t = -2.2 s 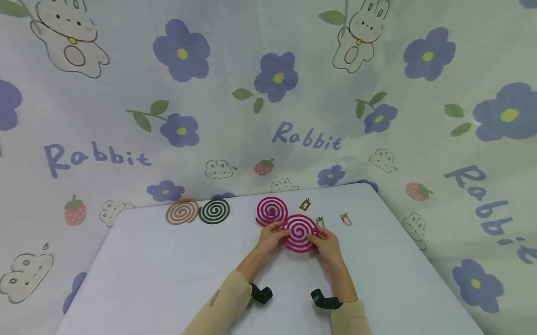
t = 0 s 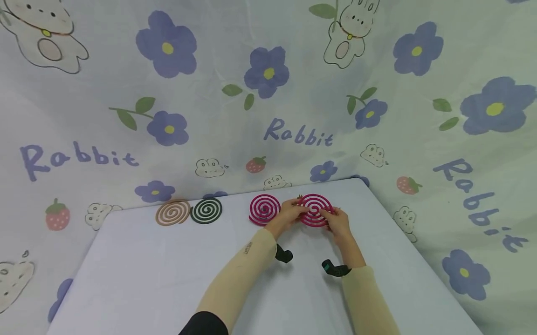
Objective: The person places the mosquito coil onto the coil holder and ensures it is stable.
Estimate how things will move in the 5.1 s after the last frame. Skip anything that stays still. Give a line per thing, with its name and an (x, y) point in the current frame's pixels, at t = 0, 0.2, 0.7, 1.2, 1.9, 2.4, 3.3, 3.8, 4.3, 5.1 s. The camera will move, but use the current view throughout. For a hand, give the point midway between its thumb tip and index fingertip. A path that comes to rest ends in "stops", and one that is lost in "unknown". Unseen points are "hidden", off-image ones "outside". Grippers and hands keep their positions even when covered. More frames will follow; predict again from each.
left hand: (303, 205) (304, 208) (305, 210) (304, 212) (304, 213) (304, 214) (304, 214) (305, 215) (304, 217) (299, 221)

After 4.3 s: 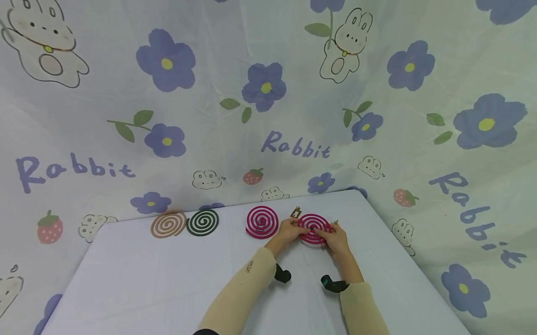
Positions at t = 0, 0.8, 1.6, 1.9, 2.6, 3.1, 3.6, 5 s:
left hand: (302, 228) (296, 233) (285, 252) (278, 261) (255, 279) (232, 283) (207, 281) (166, 245)
right hand: (316, 230) (318, 230) (324, 243) (324, 251) (299, 272) (268, 279) (244, 278) (212, 248)

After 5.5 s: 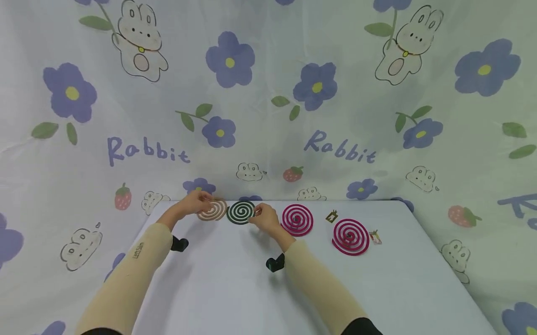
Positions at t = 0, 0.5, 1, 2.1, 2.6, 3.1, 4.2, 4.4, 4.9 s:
dark green mosquito coil: (241, 212) (241, 212) (241, 213) (243, 213) (244, 211) (247, 209) (248, 214) (249, 217) (254, 219)
left hand: (208, 204) (216, 204) (222, 208) (226, 211) (227, 209) (233, 210) (234, 216) (234, 216) (239, 218)

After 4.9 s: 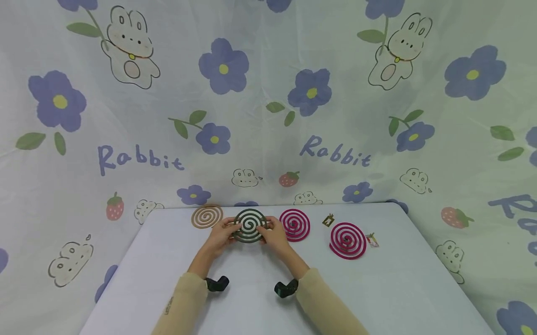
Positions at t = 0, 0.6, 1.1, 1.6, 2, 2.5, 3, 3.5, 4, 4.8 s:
dark green mosquito coil: (250, 225) (259, 226) (271, 224) (283, 221) (293, 213) (302, 193) (309, 180) (319, 177) (325, 187) (327, 196)
left hand: (235, 224) (244, 225) (256, 222) (269, 218) (279, 208) (289, 189) (297, 176) (307, 173) (312, 182) (316, 193)
right hand: (253, 225) (261, 227) (273, 226) (286, 221) (296, 213) (306, 194) (313, 180) (322, 177) (329, 186) (332, 195)

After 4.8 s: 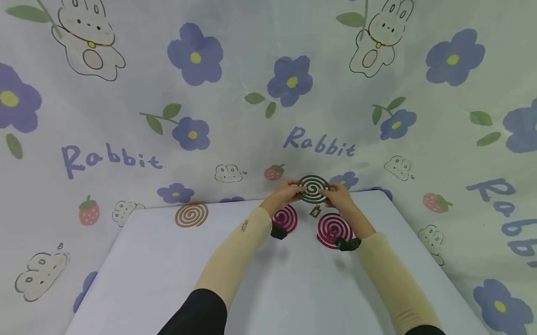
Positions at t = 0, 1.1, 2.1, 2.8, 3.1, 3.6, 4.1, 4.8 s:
dark green mosquito coil: (313, 189) (318, 199) (320, 205) stops
left hand: (301, 186) (306, 197) (308, 204) stops
right hand: (318, 187) (324, 197) (325, 208) stops

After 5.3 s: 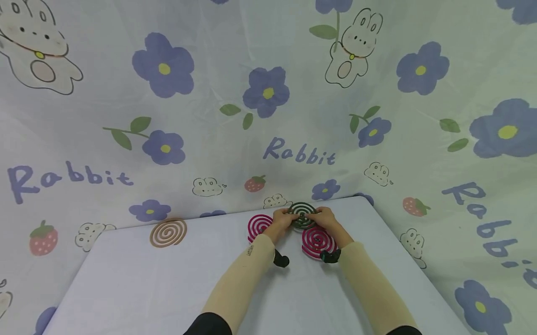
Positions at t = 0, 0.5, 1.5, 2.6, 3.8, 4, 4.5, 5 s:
left hand: (290, 214) (291, 215) (291, 216) (293, 232) (278, 254) (272, 258) (249, 262) (229, 269)
right hand: (306, 217) (305, 218) (305, 218) (313, 219) (321, 233) (322, 235) (312, 249) (288, 268)

